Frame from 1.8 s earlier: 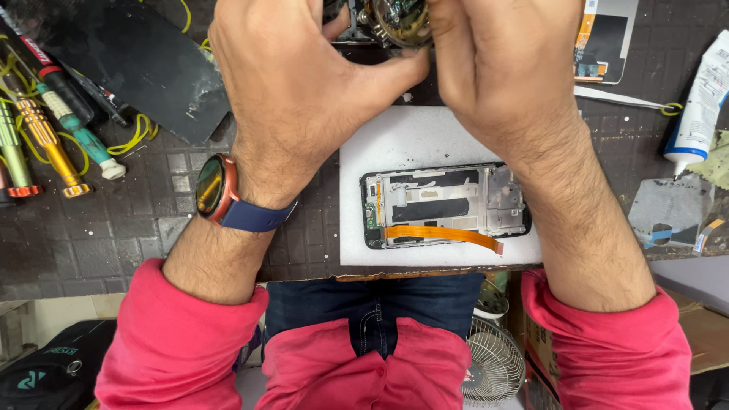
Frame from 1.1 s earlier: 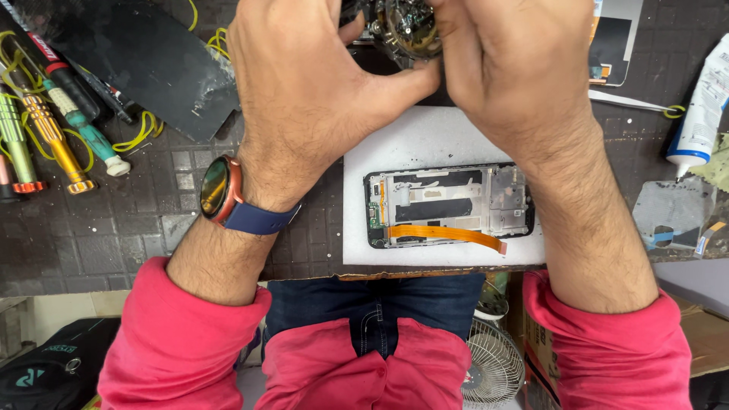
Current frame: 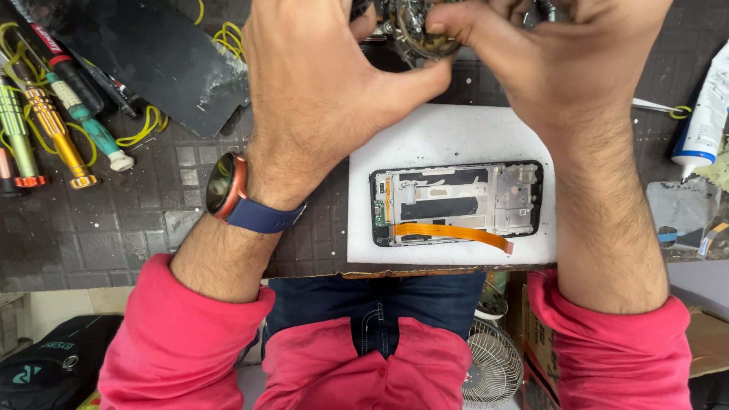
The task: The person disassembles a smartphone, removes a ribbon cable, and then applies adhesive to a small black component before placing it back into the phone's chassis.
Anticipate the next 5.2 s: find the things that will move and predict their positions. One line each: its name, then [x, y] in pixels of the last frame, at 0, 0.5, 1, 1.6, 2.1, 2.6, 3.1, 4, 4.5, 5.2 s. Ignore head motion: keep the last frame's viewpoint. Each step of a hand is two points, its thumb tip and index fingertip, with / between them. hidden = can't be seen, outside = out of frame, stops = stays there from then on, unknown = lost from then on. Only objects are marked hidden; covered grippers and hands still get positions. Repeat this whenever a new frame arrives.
round metal speaker magnet with screws: [424, 25] hidden hidden [503, 195] [500, 182] [492, 164] [492, 167] [496, 164] [474, 186] [494, 160]
black plastic loudspeaker housing: [360, 8] hidden hidden [462, 136] [454, 128] [450, 110] [453, 114] [456, 111] [425, 143] [446, 112]
right hand: [475, 6]/outside [474, 2]/[472, 7] [435, 10]/[450, 17] [508, 184]/[506, 155] [564, 165]/[550, 151] [503, 188]/[521, 152] [491, 187]/[515, 141] [535, 123]/[543, 110] [525, 109]/[516, 92] [533, 134]/[568, 138]

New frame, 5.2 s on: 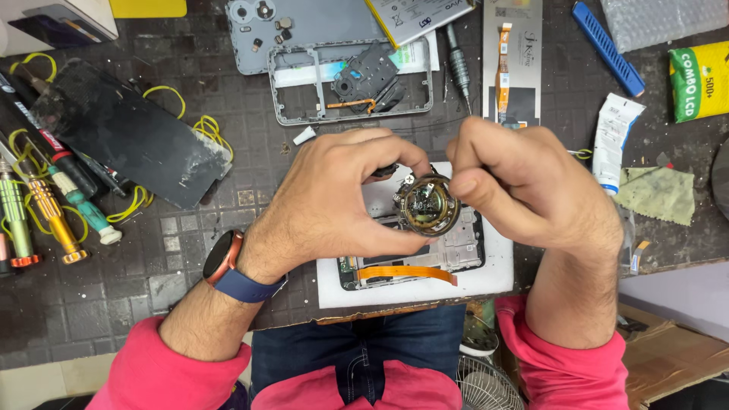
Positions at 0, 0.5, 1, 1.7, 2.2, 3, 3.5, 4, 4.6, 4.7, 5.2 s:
black plastic loudspeaker housing: [385, 171] [386, 165] [379, 158] hidden hidden [413, 144] [456, 204] [441, 217] [436, 214] [436, 210] [435, 195]
small rectangular speaker component: hidden hidden [479, 140] [483, 118] [474, 109] [520, 120] [485, 211] [471, 214] [471, 216] [473, 214] [483, 200]
left hand: [422, 236]/[418, 174] [420, 233]/[417, 171] [425, 220]/[415, 162] [191, 11]/[137, 53] [186, 28]/[158, 45] [407, 164]/[430, 118] [448, 227]/[464, 191] [443, 235]/[458, 211] [440, 229]/[453, 211] [444, 224]/[455, 206] [444, 205]/[454, 184]
right hand: [450, 182]/[479, 182] [461, 157]/[476, 176] [469, 149]/[471, 115] [482, 111]/[513, 97] [477, 103]/[500, 84] [531, 118]/[547, 108] [484, 214]/[503, 195] [464, 216]/[482, 198] [463, 222]/[484, 200] [466, 220]/[488, 198] [479, 206]/[508, 195]

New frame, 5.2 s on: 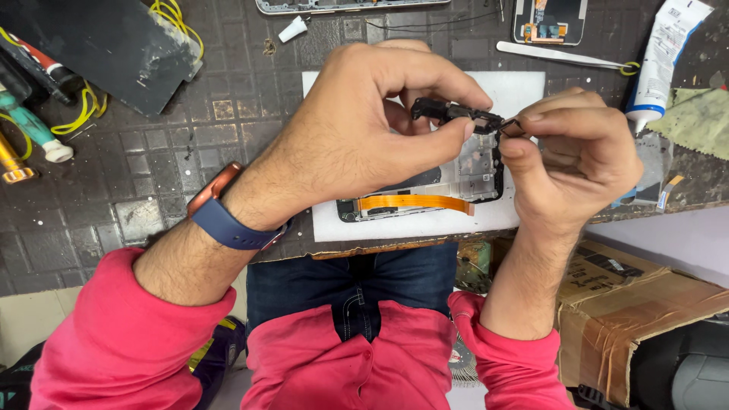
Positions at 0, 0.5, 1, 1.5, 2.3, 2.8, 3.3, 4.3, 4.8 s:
black plastic loudspeaker housing: [457, 114] [422, 68] [437, 90] [451, 108] [449, 115] [456, 119] [465, 133] [470, 90] [467, 76]
small rectangular speaker component: [511, 128] [516, 118] [510, 124] [493, 128] [479, 130] [490, 136] hidden hidden hidden
left hand: [468, 127]/[484, 99] [418, 62]/[405, 57] [450, 105]/[415, 99] [473, 106]/[493, 95] [464, 123]/[474, 112] [475, 139]/[471, 116] [487, 151]/[472, 125] [465, 107]/[488, 59] [476, 108]/[507, 73]
right hand: [506, 135]/[543, 121] [511, 125]/[549, 117] [504, 122]/[541, 121] [481, 138]/[518, 117] [468, 141]/[504, 120] [475, 145]/[508, 120] [502, 152]/[528, 126] [519, 148]/[544, 112] [536, 127]/[549, 111]

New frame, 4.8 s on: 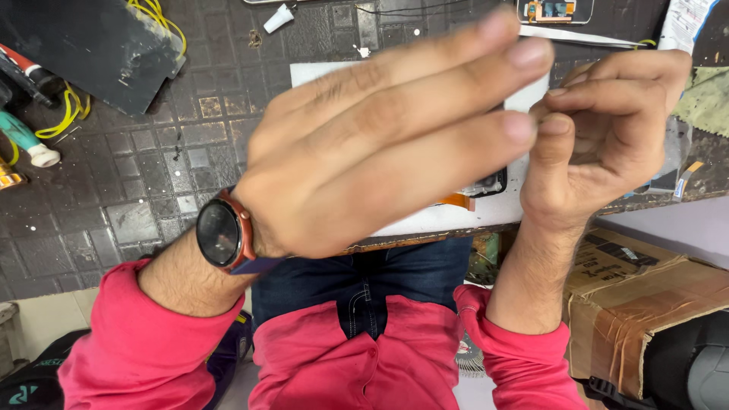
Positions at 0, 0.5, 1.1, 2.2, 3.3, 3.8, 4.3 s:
black plastic loudspeaker housing: [464, 65] [460, 49] [364, 183] [306, 180] [300, 150] [365, 153] [358, 150]
left hand: [470, 106]/[504, 66] [429, 38]/outside [339, 203]/[346, 191] [299, 195]/[279, 190] [290, 150]/[288, 151] [350, 154]/[329, 158] [351, 148]/[328, 154]
right hand: [544, 118]/[560, 98] [562, 120]/[569, 98] [586, 88]/[583, 94] [586, 81]/[583, 89] [658, 83]/[687, 59] outside/[706, 96] [708, 177]/[679, 148]

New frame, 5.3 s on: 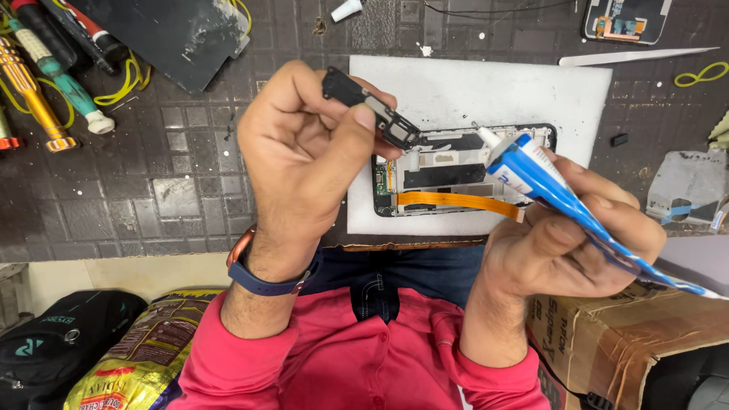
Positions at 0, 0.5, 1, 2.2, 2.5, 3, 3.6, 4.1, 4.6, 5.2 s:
black plastic loudspeaker housing: [371, 108] [384, 111] [402, 121] [407, 123] [409, 124] [411, 125] [413, 126] [408, 125] [409, 125] [402, 122]
blue and white glue tube: [575, 211] [541, 240] [510, 248] [513, 250] [517, 249] [520, 248] [524, 248] [534, 262] [556, 242] [630, 255]
left hand: [362, 105]/[337, 125] [379, 115]/[354, 128] [396, 125]/[372, 131] [405, 132]/[378, 140] [408, 133]/[377, 141] [408, 137]/[378, 143] [410, 137]/[376, 146] [406, 133]/[378, 139] [406, 132]/[378, 139] [400, 130]/[373, 130]
right hand: [575, 223]/[603, 198] [530, 232]/[561, 217] [482, 252]/[518, 234] [487, 250]/[523, 234] [499, 242]/[528, 230] [504, 239]/[534, 228] [506, 244]/[539, 232] [517, 251]/[564, 246] [545, 254]/[591, 239] [632, 289]/[683, 251]

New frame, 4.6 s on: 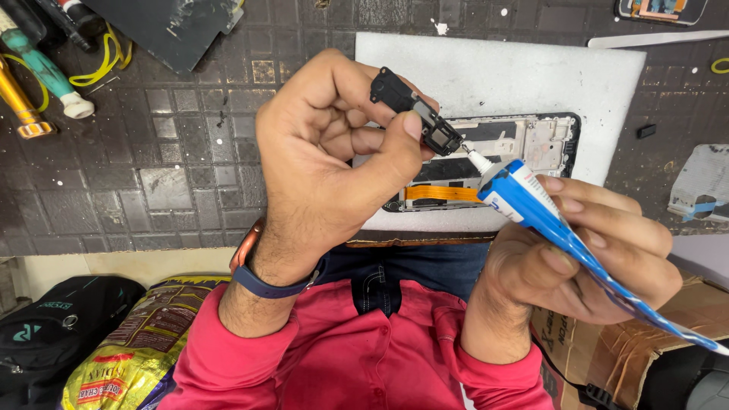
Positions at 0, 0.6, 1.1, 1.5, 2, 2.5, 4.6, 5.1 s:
black plastic loudspeaker housing: [416, 110] [408, 107] [419, 110] [421, 115] [425, 116] [425, 115] [370, 82] [353, 70]
blue and white glue tube: [575, 243] [649, 253] [569, 232] [565, 231] [567, 231] [574, 231] hidden outside
left hand: [412, 119]/[381, 126] [405, 117]/[375, 116] [414, 121]/[381, 127] [417, 125]/[385, 123] [424, 125]/[392, 120] [424, 126]/[392, 120] [366, 83]/[341, 97] [347, 67]/[327, 80]
right hand: [562, 255]/[611, 237] [651, 289]/[706, 249] [583, 240]/[619, 224] [570, 240]/[606, 220] [575, 238]/[610, 217] [586, 247]/[620, 224] unknown

